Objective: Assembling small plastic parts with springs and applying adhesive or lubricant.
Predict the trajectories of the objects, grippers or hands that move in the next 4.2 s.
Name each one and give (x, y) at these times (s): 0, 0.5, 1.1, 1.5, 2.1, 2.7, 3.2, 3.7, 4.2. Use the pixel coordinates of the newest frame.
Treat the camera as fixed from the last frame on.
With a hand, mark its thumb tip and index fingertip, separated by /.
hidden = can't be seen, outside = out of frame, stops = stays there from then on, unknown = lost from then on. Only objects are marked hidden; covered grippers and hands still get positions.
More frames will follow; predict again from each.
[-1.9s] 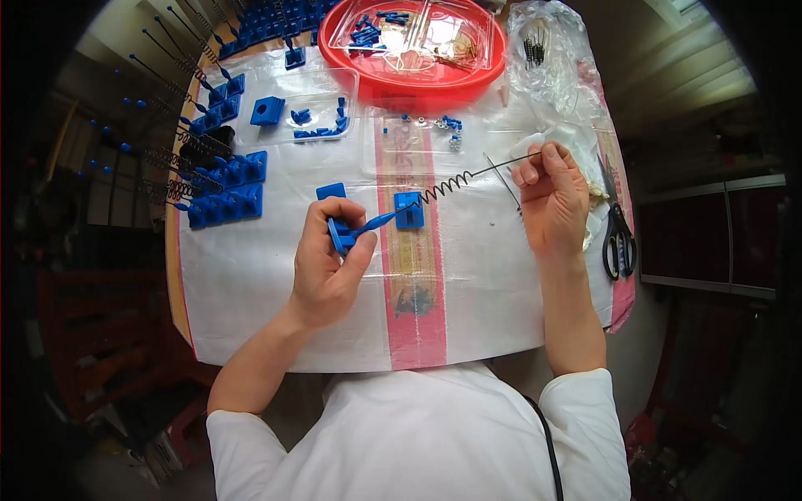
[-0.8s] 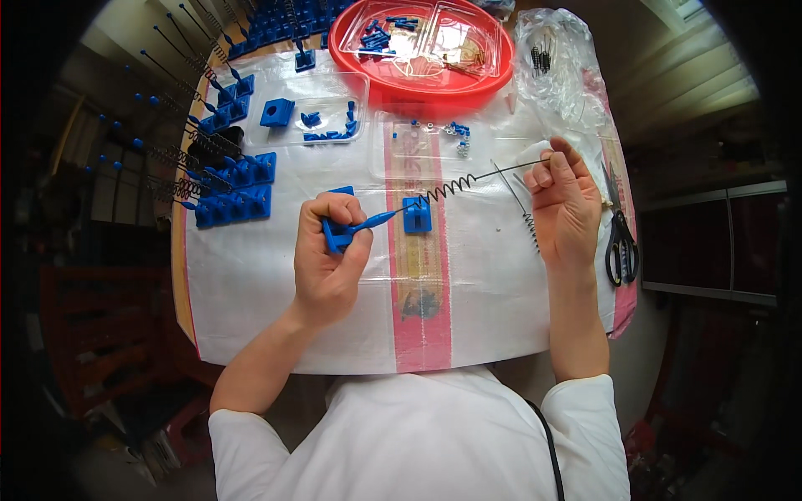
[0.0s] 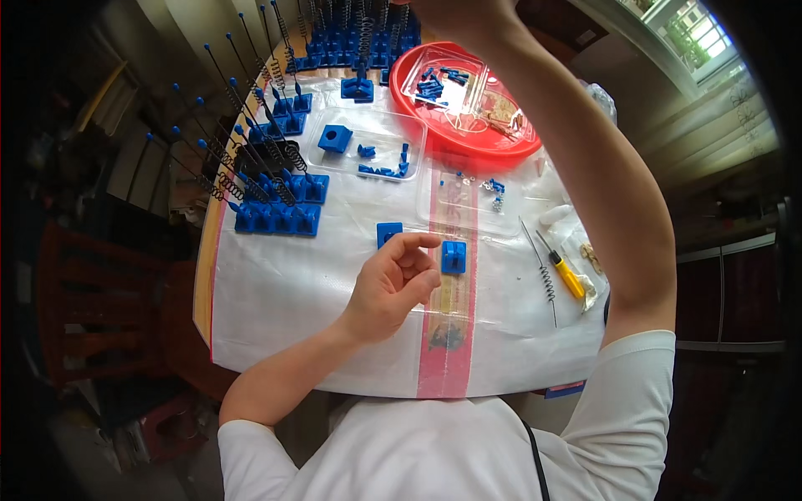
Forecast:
coiled antenna with blue base: (363, 53) (327, 64) (332, 63) (327, 65) (339, 68) stops
coiled antenna with blue base: (293, 71) (293, 71) (293, 71) (293, 71) (293, 71) (285, 74) (322, 54) (473, 214) (474, 256)
left hand: (429, 276)/(433, 240) (435, 282)/(441, 261) (431, 279)/(437, 258) (429, 279)/(435, 258) (429, 282)/(436, 258) (431, 280)/(438, 257) (422, 265)/(425, 237) (409, 249)/(413, 215) (424, 273)/(421, 270)
right hand: outside outside outside outside (273, 18)/(297, 14) (280, 35)/(277, 34) outside (544, 182)/(528, 181) (502, 261)/(490, 240)

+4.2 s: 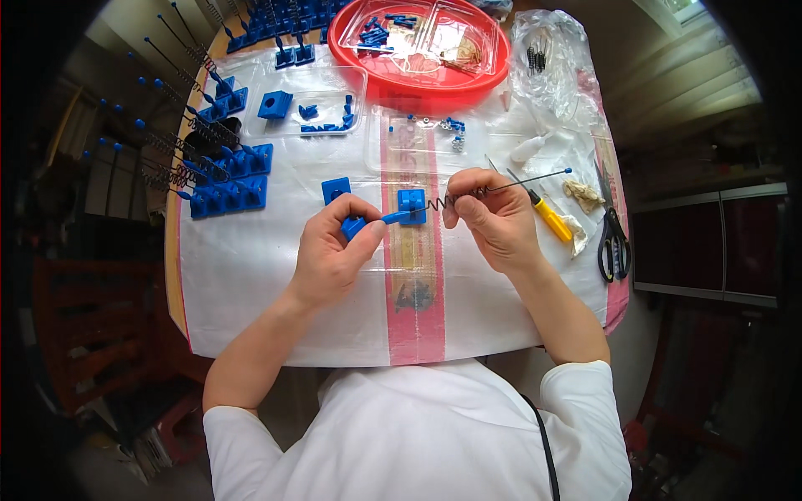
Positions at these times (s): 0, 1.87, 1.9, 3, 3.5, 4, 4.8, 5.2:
coiled antenna with blue base: (441, 204) (436, 192) (435, 192) (436, 201) (437, 217) (436, 219) (304, 60) (237, 30)
left hand: (379, 228)/(377, 225) (369, 218)/(365, 209) (369, 218)/(366, 210) (365, 230)/(366, 224) (368, 236)/(363, 243) (373, 230)/(368, 218) (330, 192)/(297, 151) (373, 214)/(364, 177)
right hand: (465, 206)/(451, 183) (569, 154)/(551, 153) (570, 154)/(553, 153) (546, 170)/(530, 157) (496, 213)/(490, 197) (493, 215)/(496, 201) outside outside

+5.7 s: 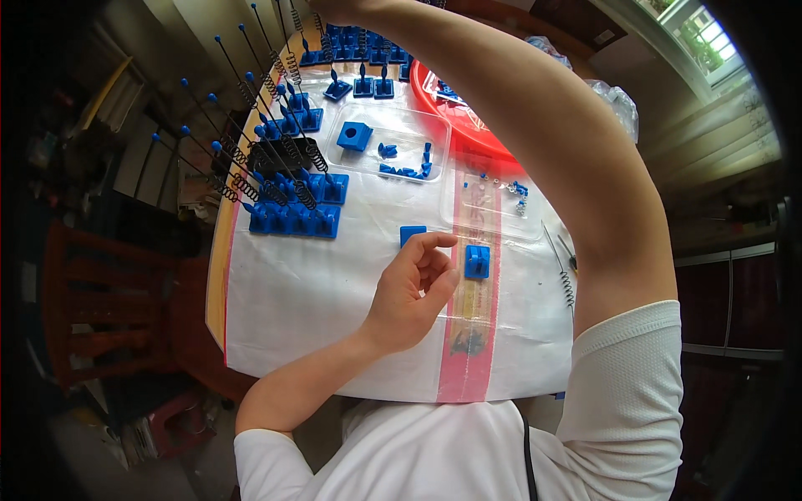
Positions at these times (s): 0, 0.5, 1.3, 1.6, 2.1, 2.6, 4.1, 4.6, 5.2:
coiled antenna with blue base: (298, 83) (298, 83) (298, 83) (298, 83) (298, 83) (295, 81) (511, 238) (507, 263) (514, 254)
left hand: (453, 277)/(454, 242) (452, 277)/(453, 242) (454, 272)/(455, 248) (452, 276)/(456, 248) (452, 275)/(456, 249) (453, 273)/(457, 251) (443, 263)/(443, 249) (452, 276)/(447, 266) (451, 277)/(454, 267)
right hand: outside outside outside outside outside (275, 30)/(295, 24) (622, 241)/(599, 234) (613, 263)/(597, 253) (599, 255)/(592, 243)

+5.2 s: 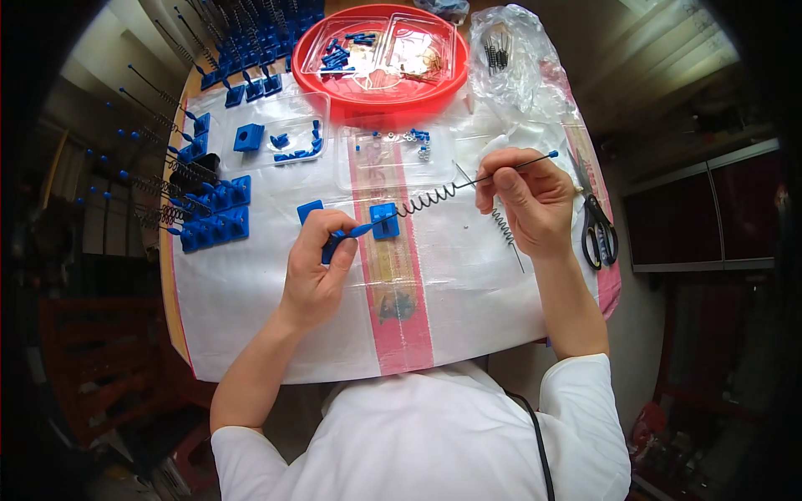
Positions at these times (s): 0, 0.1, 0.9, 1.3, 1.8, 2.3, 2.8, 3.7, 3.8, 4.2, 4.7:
coiled antenna with blue base: (419, 203) (415, 205) (424, 221) (427, 223) (428, 219) (430, 218) (432, 212) (308, 107) (217, 73) (175, 95) (182, 83)
left hand: (353, 244)/(353, 233) (352, 244)/(352, 234) (363, 248)/(362, 235) (366, 254)/(366, 237) (360, 254)/(346, 229) (359, 256)/(340, 234) (378, 270)/(344, 239) (319, 236)/(302, 176) (341, 236)/(329, 186) (369, 253)/(369, 227) (373, 263)/(378, 242)
right hand: (500, 176)/(488, 165) (484, 187)/(477, 173) (449, 224)/(441, 203) (452, 222)/(443, 204) (456, 215)/(445, 196) (460, 217)/(449, 192) (464, 205)/(454, 179) outside outside (145, 24)/(157, 21) (158, 31)/(163, 32)

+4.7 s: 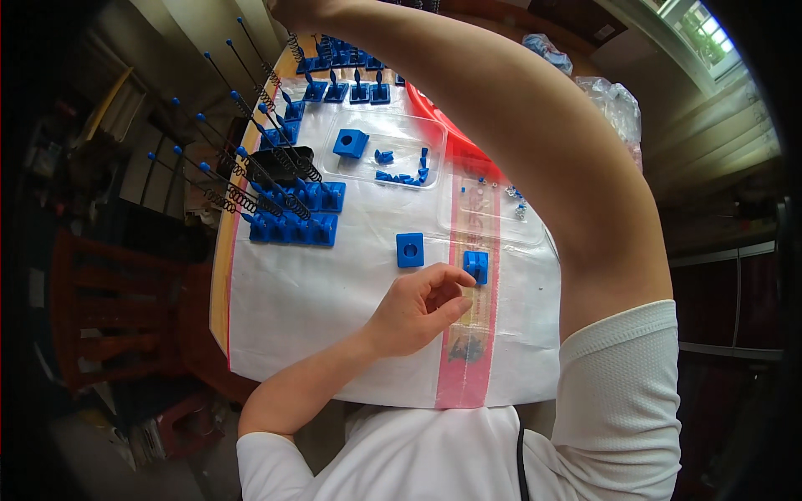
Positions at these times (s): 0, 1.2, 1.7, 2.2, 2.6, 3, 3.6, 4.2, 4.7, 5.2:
coiled antenna with blue base: (277, 84) (277, 84) (281, 79) (302, 51) (498, 182) (508, 248) (500, 273) (498, 281) (494, 284) (504, 274)
left hand: (462, 306)/(470, 287) (463, 304)/(473, 289) (464, 305)/(474, 290) (460, 297)/(467, 281) (426, 260)/(414, 194) (446, 284)/(440, 227) (449, 286)/(453, 266) (449, 282)/(452, 278) (446, 282)/(453, 275) (453, 294)/(457, 281)
right hand: outside outside (262, 34)/(265, 33) outside (627, 151)/(607, 143) (578, 255)/(572, 242) (539, 285)/(547, 268) (535, 295)/(545, 277) (531, 301)/(543, 287) (542, 282)/(546, 267)

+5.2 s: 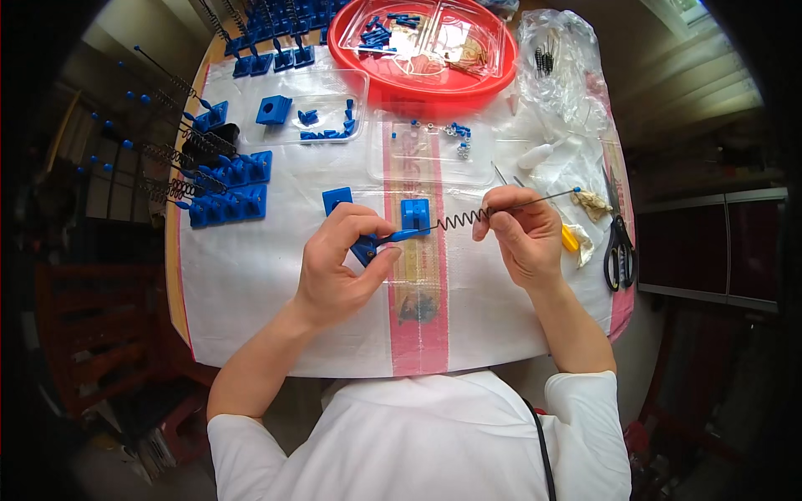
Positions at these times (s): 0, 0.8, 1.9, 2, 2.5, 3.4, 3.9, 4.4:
coiled antenna with blue base: (452, 222) (451, 232) (289, 42) (195, 34) (199, 45) (205, 48) (204, 50) (211, 79)
left hand: (388, 249)/(387, 233) (390, 252)/(391, 248) (346, 227)/(379, 185) (386, 248)/(412, 221) (406, 276)/(428, 249) (406, 277)/(423, 254) (407, 277)/(424, 253) (411, 278)/(429, 252)
right hand: (490, 225)/(493, 207) (473, 240)/(470, 217) outside unknown

